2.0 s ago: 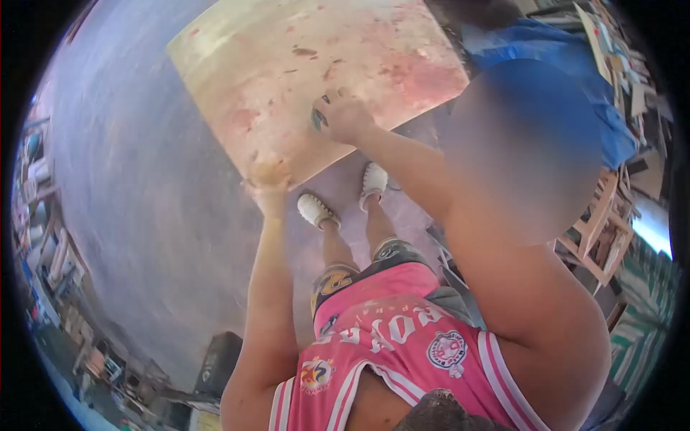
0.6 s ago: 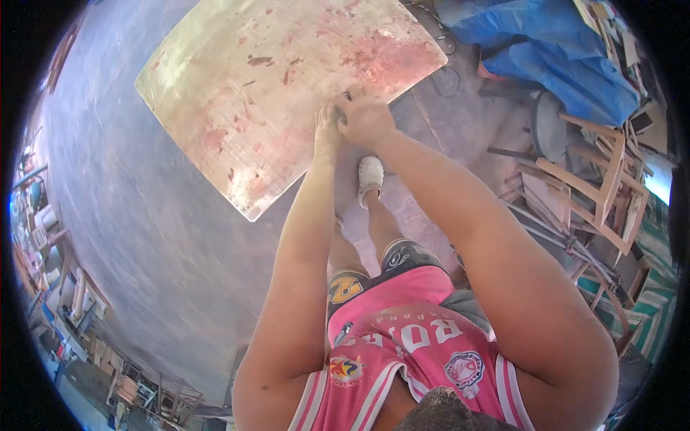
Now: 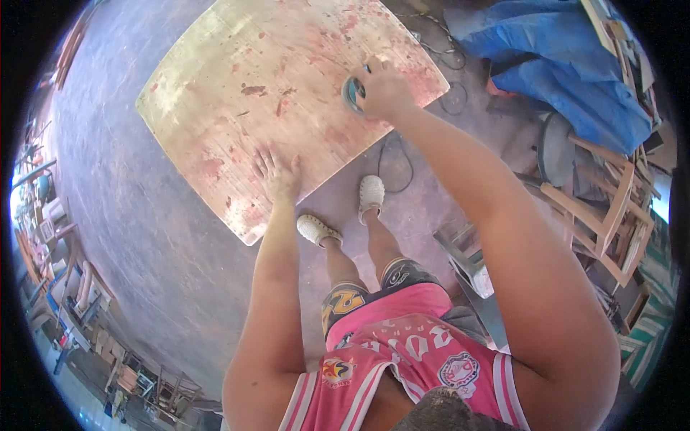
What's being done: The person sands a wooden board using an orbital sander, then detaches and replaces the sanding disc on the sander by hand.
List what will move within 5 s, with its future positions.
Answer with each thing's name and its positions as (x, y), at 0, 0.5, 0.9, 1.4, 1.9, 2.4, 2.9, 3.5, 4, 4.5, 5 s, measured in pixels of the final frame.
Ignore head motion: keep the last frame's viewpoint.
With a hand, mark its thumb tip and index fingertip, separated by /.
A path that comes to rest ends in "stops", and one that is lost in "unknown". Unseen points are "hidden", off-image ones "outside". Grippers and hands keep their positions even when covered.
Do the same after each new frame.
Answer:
teal orbital sander: (361, 93) (348, 96) (347, 76) (372, 62) (406, 60) (347, 36) (356, 23) (351, 7) (343, 56) (345, 30) (410, 72)
right hand: (361, 92)/(355, 71) (352, 93)/(347, 77) (349, 73)/(347, 55) (374, 54)/(378, 36) (409, 51)/(416, 33) (344, 27)/(345, 11) (354, 14)/outside outside (343, 58)/(336, 44) (342, 23)/(340, 5) (413, 69)/(416, 50)

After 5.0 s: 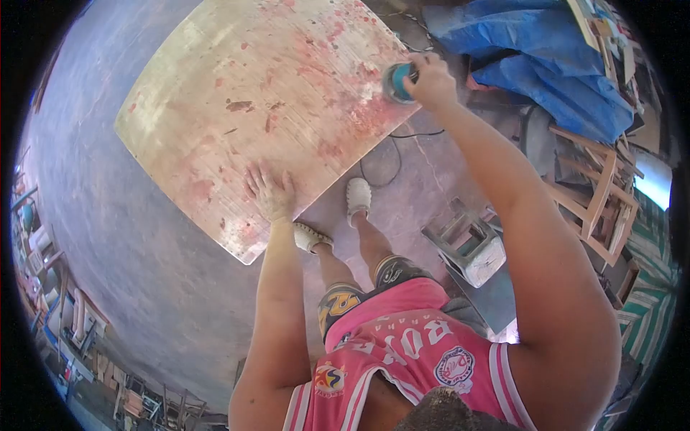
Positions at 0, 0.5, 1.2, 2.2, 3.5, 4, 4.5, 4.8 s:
teal orbital sander: (402, 82) (337, 125) (376, 112) (397, 61) (390, 89) (371, 105) (351, 57) (343, 98)
left hand: (285, 173)/(259, 159) (294, 175)/(261, 160) (381, 127)/(368, 106) (393, 145)/(388, 109) (304, 140)/(290, 120) (306, 138)/(289, 120) (308, 141)/(289, 120) (318, 142)/(292, 118)
right hand: (406, 79)/(408, 60) (336, 128)/(331, 112) (384, 121)/(384, 109) (392, 58)/(388, 41) (392, 91)/(393, 71) (373, 114)/(372, 94) (354, 51)/(353, 36) (346, 101)/(341, 84)

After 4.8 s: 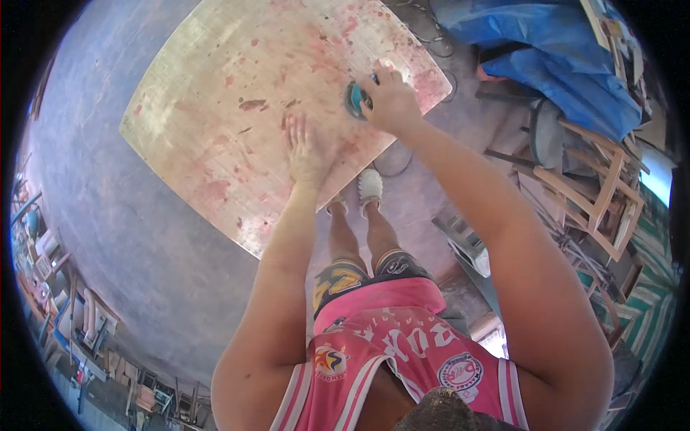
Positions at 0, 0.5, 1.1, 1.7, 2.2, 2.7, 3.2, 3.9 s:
teal orbital sander: (362, 98) (366, 115) (360, 87) (409, 94) (411, 80) (393, 86) (389, 97) (376, 106)
left hand: (335, 141)/(309, 116) (383, 129)/(370, 103) (375, 97)/(363, 80) (414, 103)/(406, 79) (319, 162)/(296, 146) (319, 163)/(295, 146) unknown
right hand: (366, 101)/(360, 84) (361, 127)/(359, 112) (359, 94)/(356, 82) (405, 101)/(404, 86) (411, 80)/(411, 62) (398, 90)/(396, 69) (393, 100)/(391, 78) (378, 110)/(374, 91)

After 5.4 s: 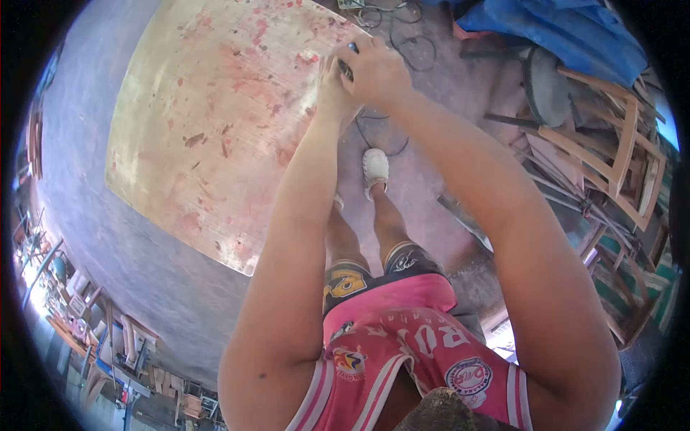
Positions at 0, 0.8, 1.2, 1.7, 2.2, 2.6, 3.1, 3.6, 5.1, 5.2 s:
teal orbital sander: (348, 65) (347, 42) (362, 36) (364, 30) (347, 25) (311, 1) (309, 11) (284, 46) (228, 49) (227, 51)
left hand: (363, 74)/(351, 50) (287, 146)/(261, 132) (287, 146)/(260, 132) unknown
right hand: (344, 74)/(339, 53) (352, 42)/(338, 24) (368, 38)/(355, 16) (367, 28)/(360, 7) (348, 22)/(339, 0) outside (312, 10)/outside (287, 46)/(272, 30) (226, 43)/(216, 25) (222, 44)/(212, 27)

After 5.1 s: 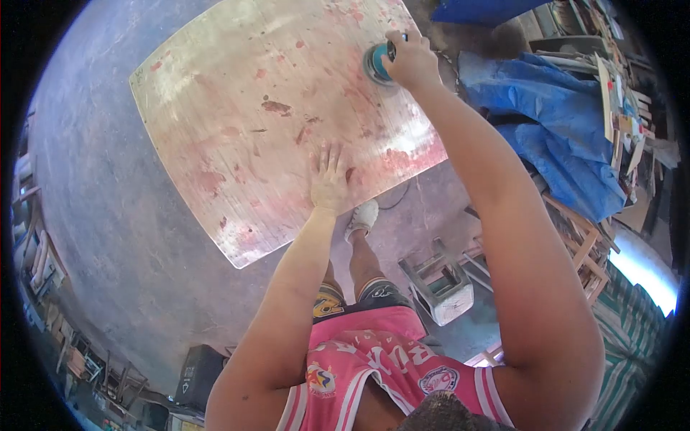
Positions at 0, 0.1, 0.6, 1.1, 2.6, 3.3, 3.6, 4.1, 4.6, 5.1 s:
teal orbital sander: (382, 62) (380, 64) (374, 39) (363, 52) (283, 119) (293, 118) (256, 103) (223, 201) (222, 222) (230, 224)
left hand: (356, 173)/(344, 147) (356, 172)/(344, 146) (355, 171)/(344, 146) (353, 171)/(339, 148) (294, 115)/(271, 105) (300, 113)/(280, 101) (268, 105)/(244, 95) (243, 187)/(229, 184) (243, 193)/(228, 187) (246, 209)/(226, 207)
right hand: (385, 58)/(389, 37) (382, 55)/(386, 34) (373, 33)/(379, 13) (367, 51)/(360, 31) (278, 128)/(265, 117) (290, 124)/(274, 111) (253, 109)/(236, 96) (219, 227)/(205, 222) (223, 244)/(207, 240) (227, 246)/(212, 245)

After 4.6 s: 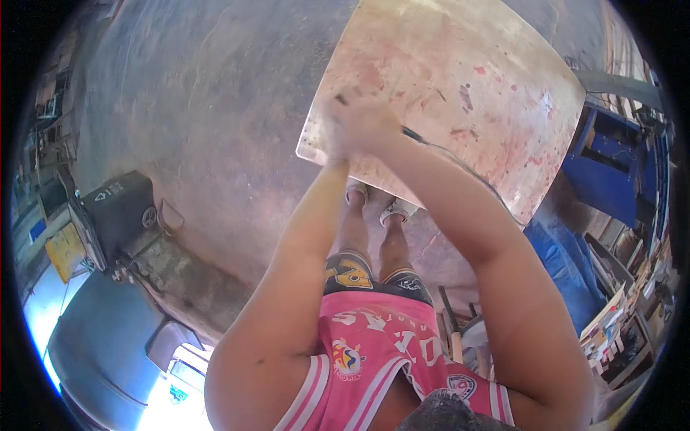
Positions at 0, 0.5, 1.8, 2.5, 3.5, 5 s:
teal orbital sander: (343, 111) (353, 120) (325, 69) (331, 133) (331, 145) (340, 124)
left hand: (372, 112)/(365, 95) (364, 125)/(351, 105) (337, 77)/(325, 59) (345, 136)/(333, 115) (353, 153)/(345, 133) (310, 153)/(308, 136)
right hand: (341, 126)/(333, 108) (346, 132)/(338, 117) (317, 78)/(313, 61) (327, 146)/(317, 124) (325, 163)/(323, 148) (342, 127)/(346, 106)

